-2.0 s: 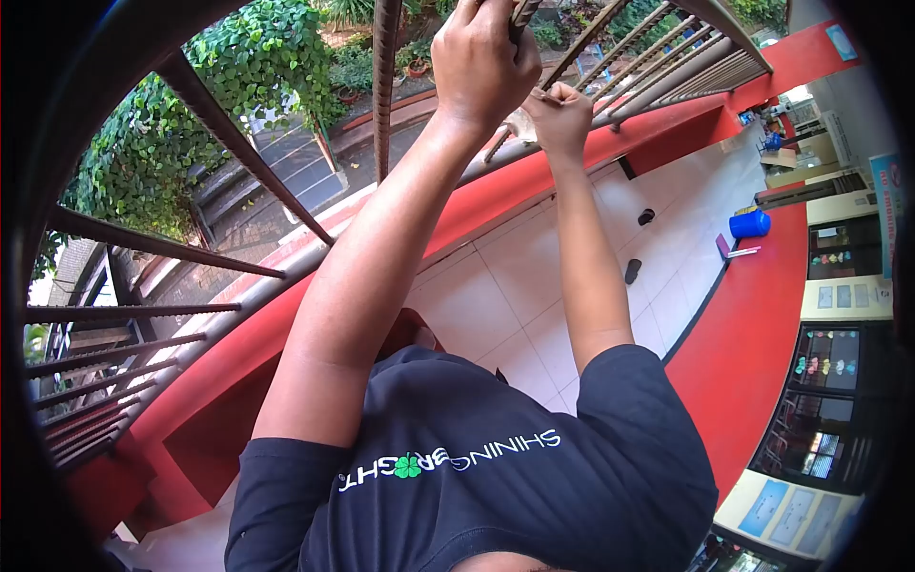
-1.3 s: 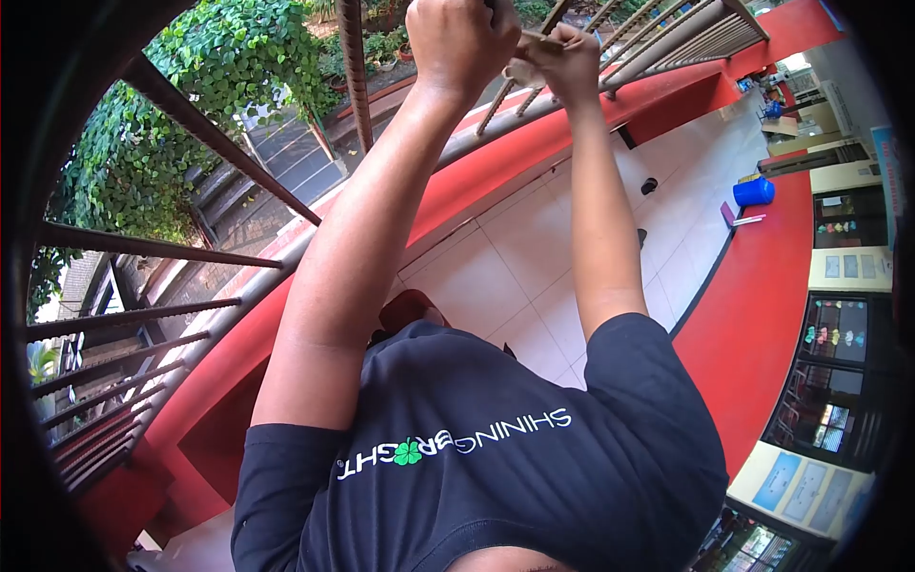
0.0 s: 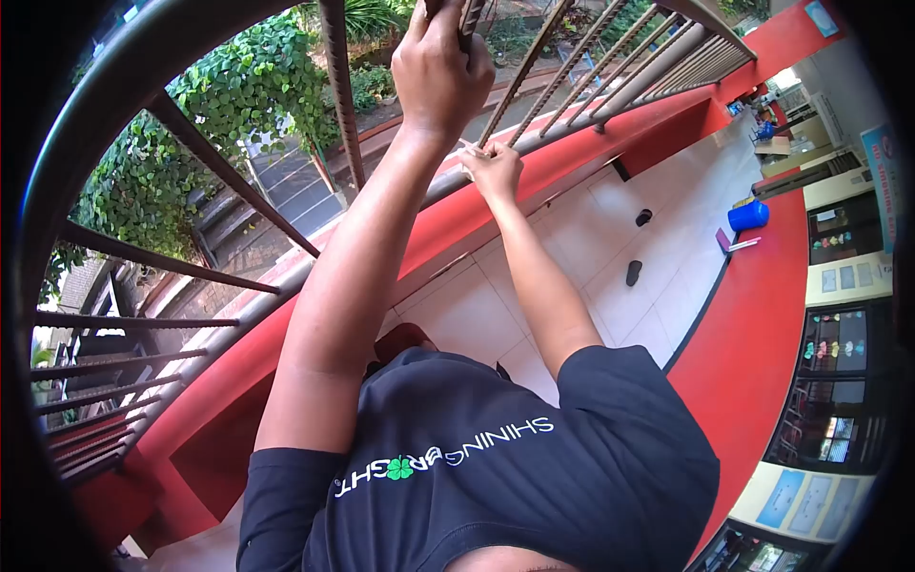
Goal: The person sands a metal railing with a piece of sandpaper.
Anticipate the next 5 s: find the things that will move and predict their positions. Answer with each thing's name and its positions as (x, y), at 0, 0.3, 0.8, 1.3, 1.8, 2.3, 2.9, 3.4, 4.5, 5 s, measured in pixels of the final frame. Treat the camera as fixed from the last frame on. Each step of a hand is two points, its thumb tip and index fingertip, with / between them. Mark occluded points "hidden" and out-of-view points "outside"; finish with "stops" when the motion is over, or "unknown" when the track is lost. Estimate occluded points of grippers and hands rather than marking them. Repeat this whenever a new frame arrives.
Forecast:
worn tan sandpaper piece: (469, 152) (475, 152) (512, 208) (633, 46) (600, 54) (570, 62) (600, 23) (582, 39) (541, 88) (516, 126)
left hand: (459, 35)/(465, 3) (462, 34)/outside (461, 35)/outside (457, 40)/outside (458, 41)/outside (457, 41)/outside (450, 43)/outside (452, 42)/outside stops
right hand: (462, 137)/(486, 156) (464, 140)/(489, 163) (513, 204)/(521, 212) (656, 35)/(635, 38) outside (562, 49)/(547, 61) (591, 7)/(565, 23) (575, 26)/(553, 35) (537, 76)/(521, 89) (501, 118)/(499, 127)

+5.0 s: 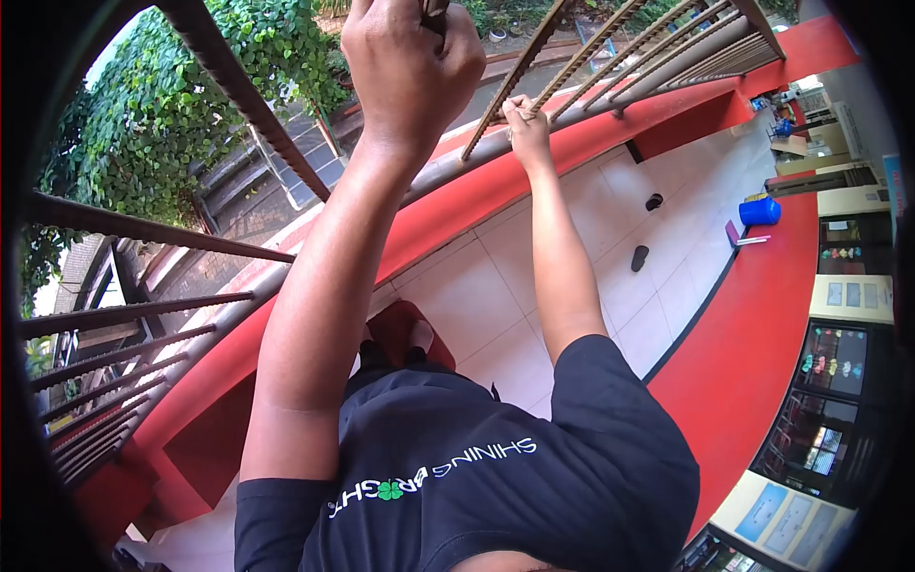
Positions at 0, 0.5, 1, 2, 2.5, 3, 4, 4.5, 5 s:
worn tan sandpaper piece: (523, 110) (544, 91) (542, 107) (547, 91) outside (627, 3) (633, 18) outside outside
right hand: (505, 100)/(503, 110) (528, 75)/(525, 77) (517, 107)/(546, 97) (511, 70)/(550, 71) outside outside outside outside outside

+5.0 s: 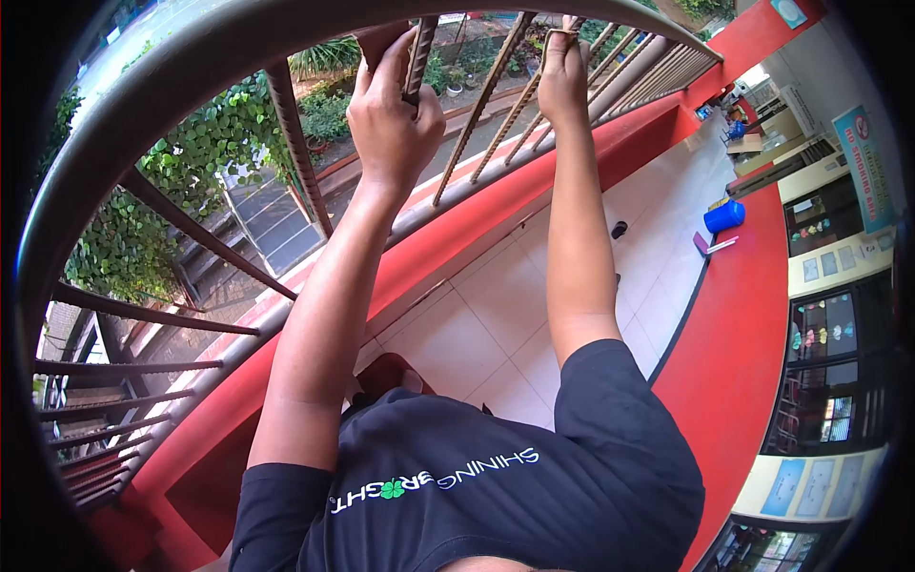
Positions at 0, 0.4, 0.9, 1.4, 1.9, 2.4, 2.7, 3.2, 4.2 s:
worn tan sandpaper piece: (558, 39) (489, 157) (487, 163) (487, 153) (511, 174) (509, 159) (521, 139) (511, 196) (479, 168)
dark reddish-brown folded sandpaper: (382, 43) (377, 59) (380, 59) (382, 59) (384, 59) (387, 54) (383, 58) (382, 43) (391, 59)
left hand: (413, 90)/(413, 35) (410, 85)/(414, 41) (404, 90)/(406, 36) (402, 97)/(411, 51) (406, 96)/(427, 40) (410, 99)/(428, 58) (398, 96)/(423, 46) stops
right hand: (560, 38)/(551, 37) (472, 162)/(485, 155) (478, 165)/(494, 152) (471, 161)/(477, 158) (495, 170)/(523, 160) (495, 154)/(504, 156) (500, 145)/(510, 146) (511, 189)/(509, 184) (497, 156)/(483, 149)

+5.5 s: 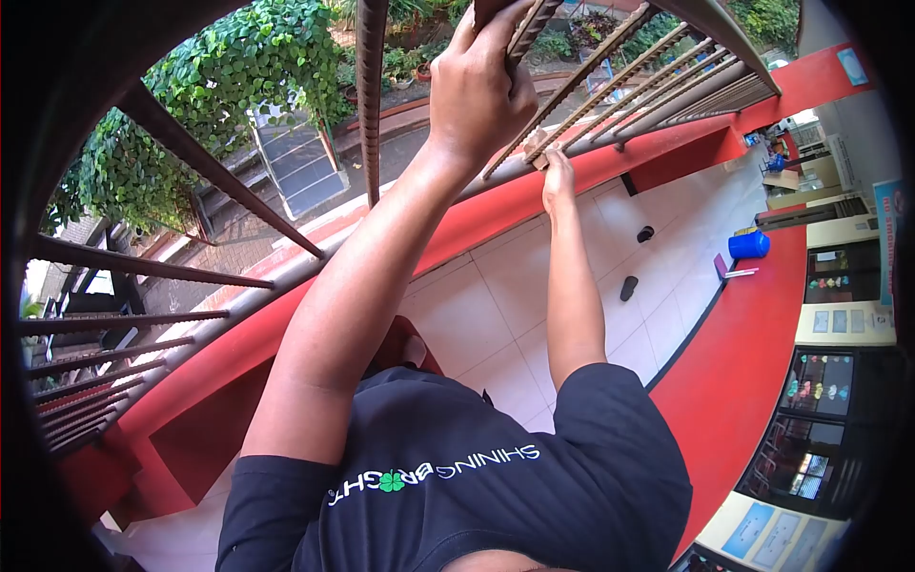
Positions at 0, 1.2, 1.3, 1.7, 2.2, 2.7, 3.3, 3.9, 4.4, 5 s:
worn tan sandpaper piece: (539, 147) (578, 117) (603, 92) (580, 111) (594, 94) (637, 68) (625, 67) (643, 134) (626, 168) (539, 112)
dark reddish-brown folded sandpaper: (492, 11) outside outside (503, 1) outside outside outside (495, 19) hidden hidden
right hand: (555, 143)/(545, 133) (583, 86)/(580, 107) (601, 75)/(597, 99) (584, 85)/(581, 106) (594, 76)/(589, 98) (650, 59)/(623, 58) (672, 48)/(635, 34) (682, 141)/(655, 108) (665, 170)/(632, 143) (583, 82)/(540, 80)

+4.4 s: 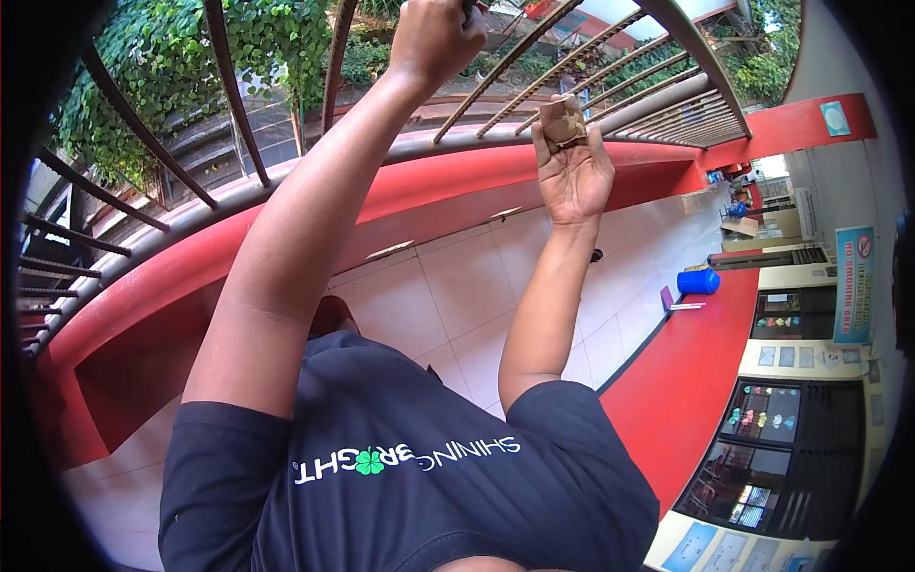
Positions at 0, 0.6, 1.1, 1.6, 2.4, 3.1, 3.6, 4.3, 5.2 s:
worn tan sandpaper piece: (562, 122) (492, 77) (496, 84) (454, 129) (470, 109) (472, 112) (477, 117) (473, 120) (511, 53)
right hand: (600, 128)/(569, 99) (536, 55)/(497, 49) (506, 71)/(478, 67) (464, 101)/(439, 107) (487, 98)/(458, 95) (476, 101)/(449, 102) (494, 102)/(468, 96) (473, 110)/(462, 99) (521, 54)/(508, 45)

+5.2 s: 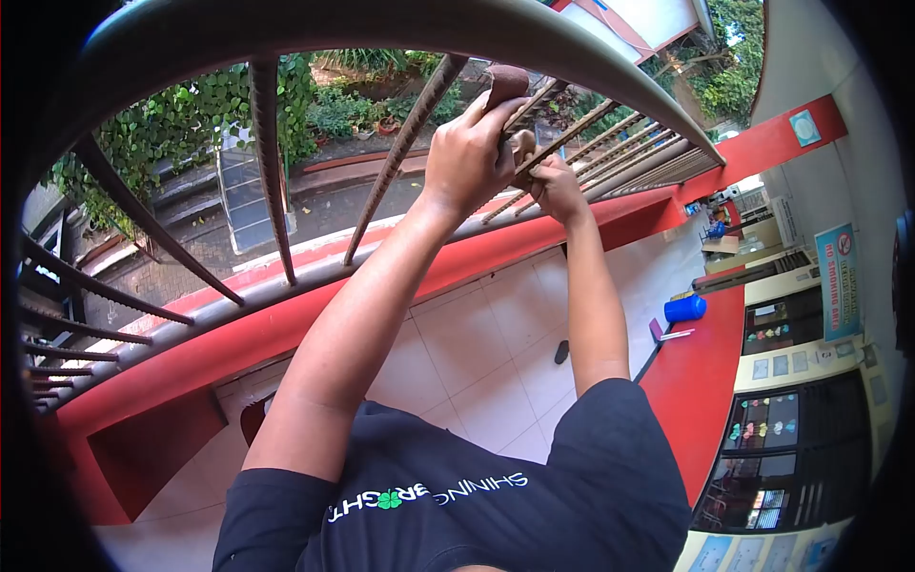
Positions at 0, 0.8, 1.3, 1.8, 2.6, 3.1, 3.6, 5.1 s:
worn tan sandpaper piece: (525, 154) (546, 127) (538, 142) (506, 254) (415, 359) (415, 364) (717, 135) outside
dark reddish-brown folded sandpaper: (506, 84) (512, 95) (513, 101) (497, 87) (398, 349) (410, 371) hidden hidden
left hand: (499, 137)/(523, 100) (501, 141)/(531, 102) (495, 139)/(526, 108) (514, 142)/(528, 86) (408, 363)/(415, 355) (421, 384)/(430, 368) unknown
right hand: (534, 156)/(522, 146) (579, 112)/(567, 97) (573, 112)/(557, 101) (516, 256)/(508, 244) (423, 356)/(419, 347) (416, 375)/(397, 363) (690, 136)/(700, 113) outside

